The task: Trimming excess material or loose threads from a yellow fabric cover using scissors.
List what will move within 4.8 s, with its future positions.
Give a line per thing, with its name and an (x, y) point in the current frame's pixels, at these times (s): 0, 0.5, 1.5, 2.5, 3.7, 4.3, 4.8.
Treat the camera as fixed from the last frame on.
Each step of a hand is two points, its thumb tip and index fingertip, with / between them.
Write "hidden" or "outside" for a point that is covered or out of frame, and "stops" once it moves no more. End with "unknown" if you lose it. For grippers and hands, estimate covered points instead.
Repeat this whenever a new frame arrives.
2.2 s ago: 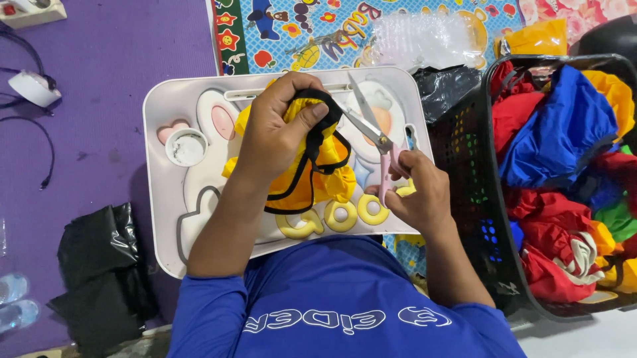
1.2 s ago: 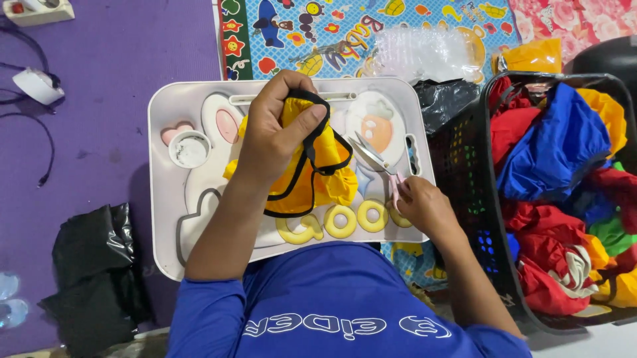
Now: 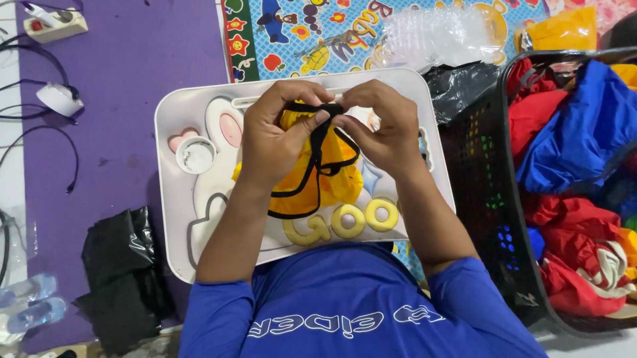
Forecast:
yellow fabric cover with black trim: (314, 164) (319, 150) (322, 147) (327, 155) (324, 155) stops
left hand: (330, 110)/(320, 105) (302, 102)/(302, 124) (317, 113)/(322, 125) (333, 120)/(333, 121) (330, 127)/(325, 125) (315, 113)/(317, 124) (316, 113)/(320, 98)
right hand: (333, 117)/(341, 105) (344, 101)/(353, 116) (348, 115)/(350, 128) (347, 123)/(346, 125) (341, 126)/(350, 129) (334, 124)/(347, 127) (335, 123)/(341, 130)

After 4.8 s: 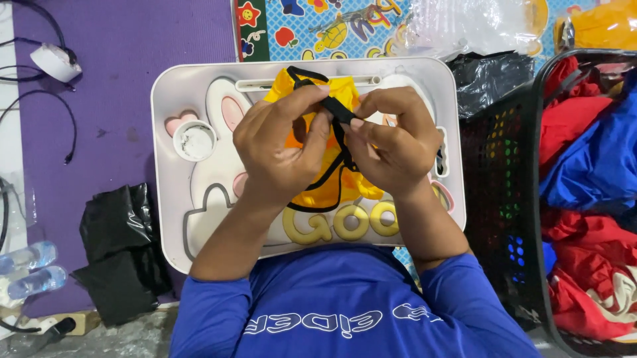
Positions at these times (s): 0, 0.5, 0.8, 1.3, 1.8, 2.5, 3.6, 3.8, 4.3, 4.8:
left hand: (324, 106)/(328, 91) (325, 113)/(322, 93) (330, 111)/(326, 87) (324, 112)/(317, 94) (323, 110)/(317, 92) (329, 109)/(328, 104) (343, 122)/(345, 124) (336, 117)/(339, 119) (335, 111)/(339, 104) (328, 111)/(335, 112)
right hand: (346, 117)/(353, 128) (340, 124)/(348, 128) (340, 115)/(350, 117) (337, 115)/(350, 105) (345, 110)/(347, 106) (349, 122)/(351, 110) (387, 96)/(377, 97) (382, 101)/(370, 100) (351, 111)/(355, 117) (361, 122)/(354, 117)

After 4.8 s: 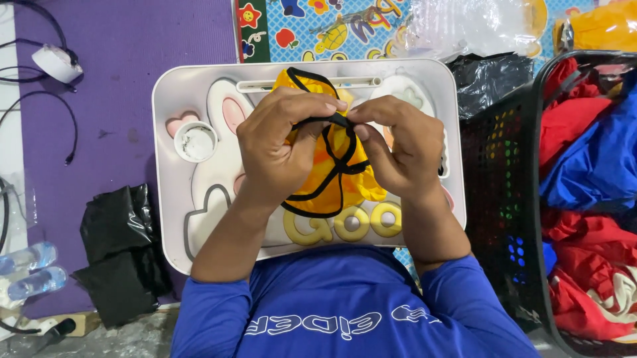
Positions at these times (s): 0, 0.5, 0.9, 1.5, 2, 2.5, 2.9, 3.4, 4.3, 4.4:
left hand: (328, 110)/(335, 111) (329, 114)/(355, 122) (327, 112)/(351, 124) (329, 110)/(335, 120) (333, 108)/(333, 98) (347, 123)/(336, 79) (346, 129)/(341, 82) (344, 128)/(338, 77) (344, 115)/(353, 88) (350, 115)/(352, 87)
right hand: (360, 121)/(354, 116) (366, 126)/(353, 126) (365, 122)/(358, 123) (344, 132)/(350, 121) (347, 123)/(355, 111) (358, 116)/(353, 110) (352, 116)/(353, 108) (355, 116)/(356, 110) (358, 109)/(357, 109) (364, 109)/(365, 107)

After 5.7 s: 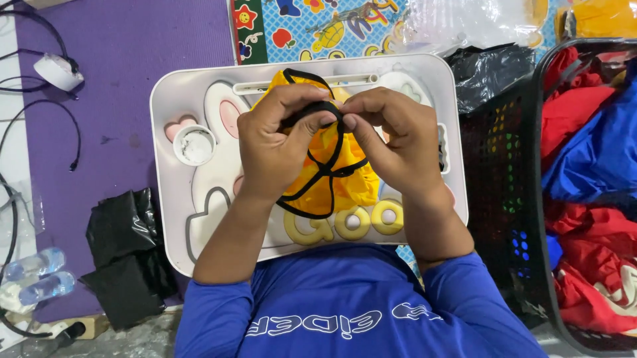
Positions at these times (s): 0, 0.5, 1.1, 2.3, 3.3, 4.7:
yellow fabric cover with black trim: (324, 155) (321, 157) (315, 165) (305, 179) (304, 180) (309, 199)
pink-handled scissors: hidden hidden (410, 164) (422, 157) (395, 159) (402, 159)
left hand: (335, 111)/(327, 97) (332, 119)/(328, 126) (326, 112)/(314, 108) (313, 111)/(293, 102) (319, 120)/(302, 111) (324, 128)/(303, 116)
right hand: (348, 119)/(346, 110) (350, 122)/(344, 118) (421, 124)/(423, 121) (436, 208)/(433, 194) (383, 215)/(403, 185) (386, 218)/(405, 183)

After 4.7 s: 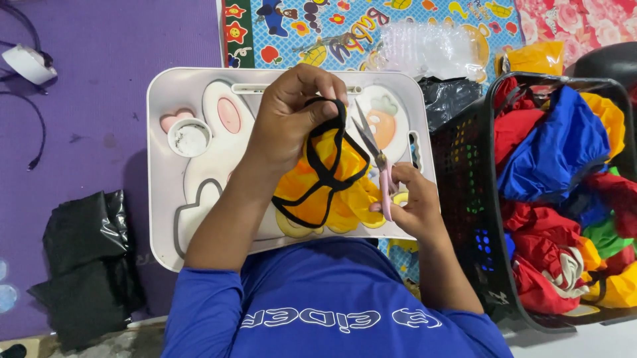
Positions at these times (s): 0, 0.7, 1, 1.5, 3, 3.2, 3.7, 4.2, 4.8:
pink-handled scissors: (381, 160) (382, 161) (387, 159) (379, 157) (374, 156) (384, 156) (386, 169) (382, 164) (397, 160)
right hand: (371, 211)/(384, 181) (374, 202)/(389, 181) (374, 210)/(391, 186) (368, 197)/(389, 176) (360, 193)/(375, 168) (366, 192)/(380, 172) (376, 217)/(398, 192) (380, 208)/(392, 181) (380, 201)/(392, 181)

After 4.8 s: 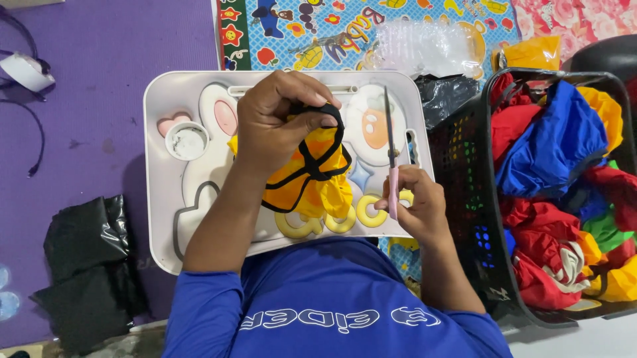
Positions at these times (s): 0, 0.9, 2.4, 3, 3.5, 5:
yellow fabric cover with black trim: (312, 166) (311, 172) (321, 159) (327, 156) (325, 156) (305, 156)
left hand: (335, 115)/(321, 105) (332, 122)/(313, 103) (345, 112)/(340, 126) (347, 126)/(342, 136) (344, 121)/(339, 132) (319, 100)/(320, 97)
right hand: (376, 201)/(387, 180) (373, 204)/(395, 184) (391, 206)/(403, 180) (394, 211)/(403, 190) (391, 211)/(410, 187) (397, 176)/(404, 180)

